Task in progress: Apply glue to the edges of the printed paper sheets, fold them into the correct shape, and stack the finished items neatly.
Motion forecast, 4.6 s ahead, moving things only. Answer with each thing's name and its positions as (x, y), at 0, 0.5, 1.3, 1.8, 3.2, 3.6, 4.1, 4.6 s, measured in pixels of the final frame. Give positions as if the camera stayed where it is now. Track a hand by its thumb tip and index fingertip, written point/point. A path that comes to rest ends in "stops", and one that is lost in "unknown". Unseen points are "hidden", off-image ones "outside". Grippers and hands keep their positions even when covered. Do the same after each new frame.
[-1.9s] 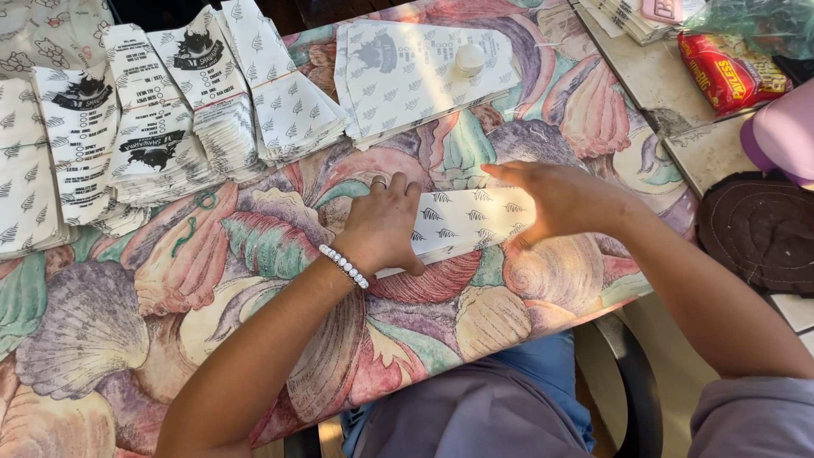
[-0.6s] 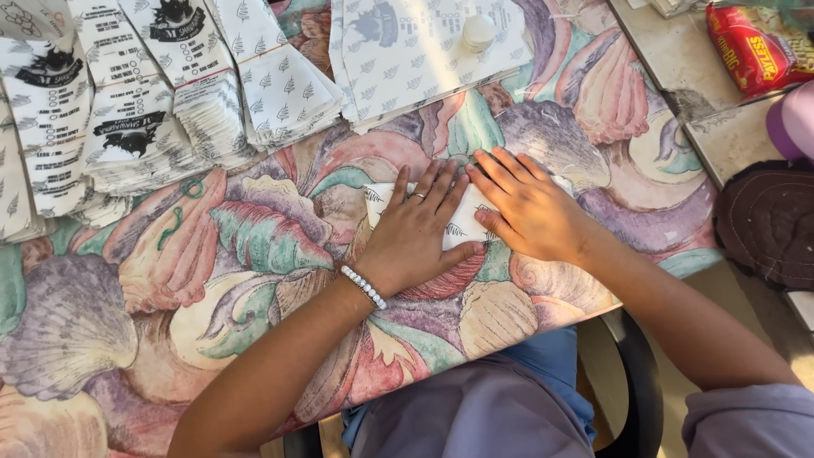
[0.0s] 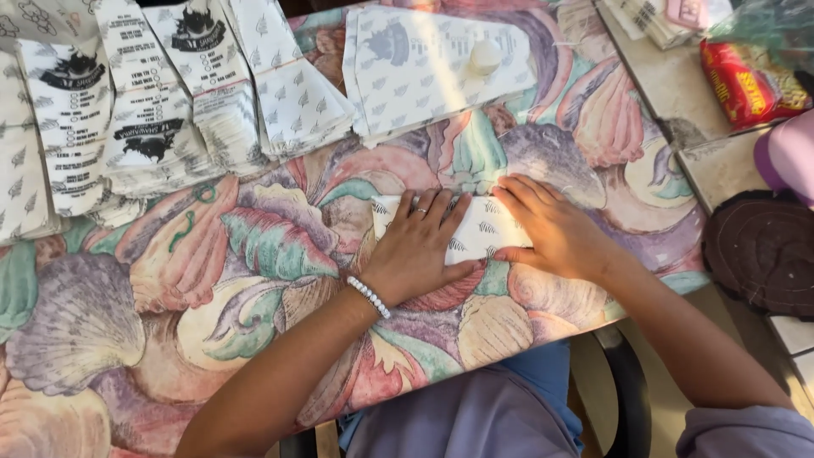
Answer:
stack of folded paper wrappers: (468, 228) (473, 232) (473, 215) (484, 208) (572, 157) (661, 150) (674, 145) (642, 146)
left hand: (477, 267)/(468, 201) (478, 267)/(471, 201) (431, 198)/(364, 129) (434, 220)/(411, 168) (519, 128)/(498, 86) (592, 144)/(628, 56) (607, 120)/(659, 45) (459, 75)/(493, 19)
right hand: (495, 260)/(496, 194) (502, 223)/(505, 198) (526, 212)/(528, 199) (552, 235)/(608, 153) (657, 212)/(642, 194) (715, 221)/(701, 212) (729, 209)/(718, 197) (526, 104)/(538, 70)

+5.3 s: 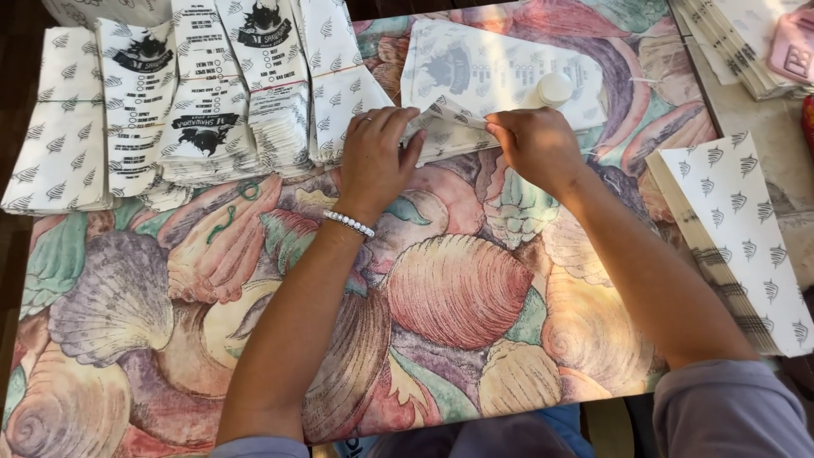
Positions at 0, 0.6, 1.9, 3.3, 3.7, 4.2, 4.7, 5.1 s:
printed paper sheets: (490, 83) (496, 77) (479, 90) (383, 224) (387, 236) (383, 204) (394, 194) (402, 206)
left hand: (424, 132)/(419, 109) (442, 154)/(434, 138) (473, 148)/(456, 128) (317, 226)/(319, 218) (311, 206)/(320, 216) (280, 202)/(287, 184) (290, 214)/(302, 206) (293, 215)/(309, 216)
right hand: (495, 128)/(487, 133) (465, 146)/(460, 138) (483, 100)/(518, 48) (451, 179)/(462, 155) (446, 228)/(452, 188) (473, 174)/(494, 108) (497, 191)/(525, 116) (500, 191)/(539, 114)

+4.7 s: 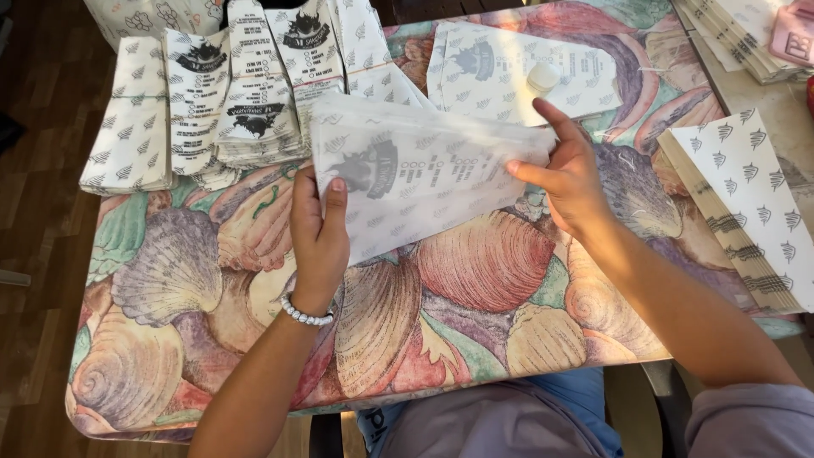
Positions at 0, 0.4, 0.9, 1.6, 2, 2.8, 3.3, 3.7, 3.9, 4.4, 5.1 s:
printed paper sheets: (420, 168) (426, 177) (435, 181) (425, 178) (426, 169) (432, 173) (437, 162) (437, 171) (431, 173) (431, 168) (432, 162)
left hand: (334, 177)/(343, 174) (338, 177)/(350, 180) (344, 181)/(353, 190) (340, 186)/(344, 194) (339, 177)/(342, 197) (351, 181)/(353, 173) (360, 183)/(354, 173) (362, 190)/(351, 173) (362, 192)/(352, 181) (350, 188)/(344, 182) (355, 181)/(354, 179)
right hand: (510, 168)/(533, 102) (513, 169)/(546, 101) (522, 168)/(543, 108) (522, 166)/(535, 120) (516, 168)/(535, 117) (510, 171)/(531, 116) (505, 174)/(525, 122) (531, 151)/(578, 87) (491, 148)/(503, 111) (484, 171)/(490, 143) (510, 172)/(516, 141)

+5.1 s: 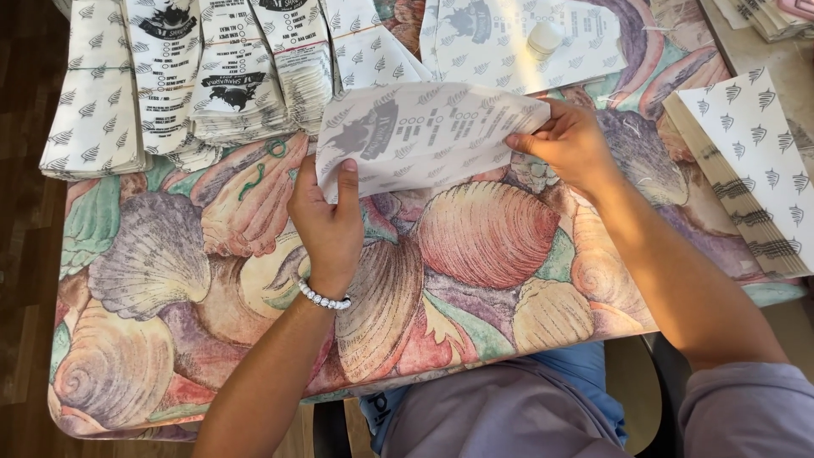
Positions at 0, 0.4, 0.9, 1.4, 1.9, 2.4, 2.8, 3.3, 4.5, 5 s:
printed paper sheets: (426, 135) (423, 140) (421, 148) (488, 262) (485, 256) (479, 252) (480, 253) (477, 251) (494, 249) (491, 248)
left hand: (345, 157)/(344, 155) (350, 164)/(342, 154) (352, 171)/(347, 161) (390, 203)/(372, 165) (406, 195)/(407, 195) (392, 194)/(401, 197) (400, 201)/(408, 200) (393, 198)/(388, 204) (419, 230)/(429, 193) (422, 229)/(434, 184)
right hand: (506, 144)/(513, 111) (456, 92)/(459, 67) (435, 82)/(433, 86) (476, 188)/(475, 190) (456, 188)/(460, 187) (480, 187)/(462, 185) (485, 189)/(451, 193) (474, 191)/(438, 193) (553, 173)/(539, 179) (547, 184)/(513, 174)

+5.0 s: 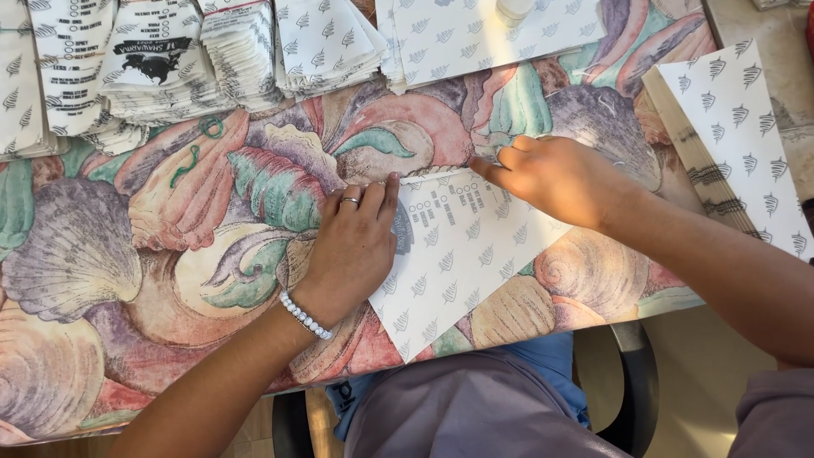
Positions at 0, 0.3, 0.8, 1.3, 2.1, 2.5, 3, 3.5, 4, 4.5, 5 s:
left hand: (384, 226)/(395, 177) (386, 226)/(404, 176) (385, 220)/(411, 182) (384, 215)/(410, 178) (394, 205)/(406, 172) (392, 213)/(405, 177) (393, 212)/(394, 181) (400, 219)/(404, 177) (397, 214)/(402, 179) stops
right hand: (519, 176)/(483, 165) (515, 184)/(474, 173) (510, 182)/(476, 173) (533, 171)/(536, 170) (451, 186)/(450, 177) (538, 171)/(537, 166) (492, 180)/(490, 173) (432, 195)/(427, 191) (495, 174)/(491, 176) (522, 181)/(504, 174) (437, 197)/(425, 188)

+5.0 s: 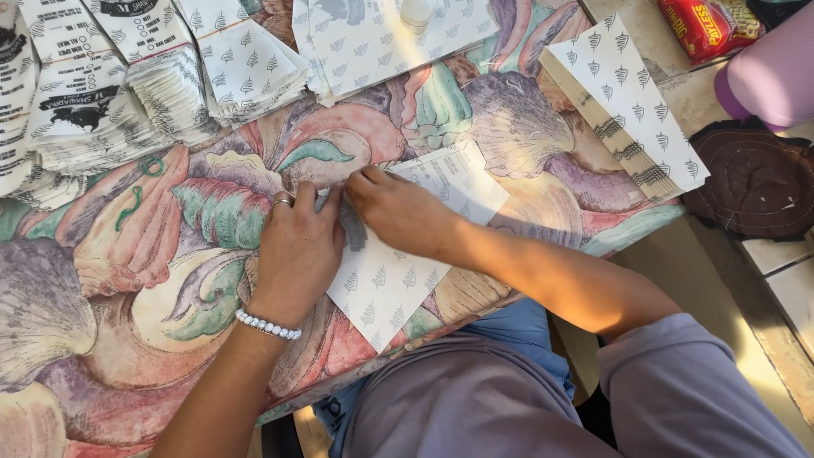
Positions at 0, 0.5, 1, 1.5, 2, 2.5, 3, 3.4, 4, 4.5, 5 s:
printed paper sheets: (401, 248) (398, 238) (410, 238) (382, 85) (370, 69) (377, 89) (437, 197) (437, 199) (425, 184) (456, 188) (455, 201)
left hand: (336, 220)/(336, 191) (343, 200)/(329, 189) (401, 189)/(387, 161) (324, 125)/(329, 124) (315, 129)/(319, 126) (341, 164)/(347, 148) (322, 184)/(323, 162) (334, 198)/(336, 189) (330, 199)/(332, 197) (359, 221)/(363, 218) (372, 259)/(376, 256)
right hand: (376, 202)/(365, 197) (472, 164)/(458, 153) (488, 141)/(497, 98) (476, 145)/(495, 79) (422, 115)/(434, 82) (447, 103)/(454, 97) (437, 151)/(430, 137) (428, 162)/(427, 150) (412, 203)/(410, 199) (421, 269)/(411, 262) (430, 268)/(422, 263)

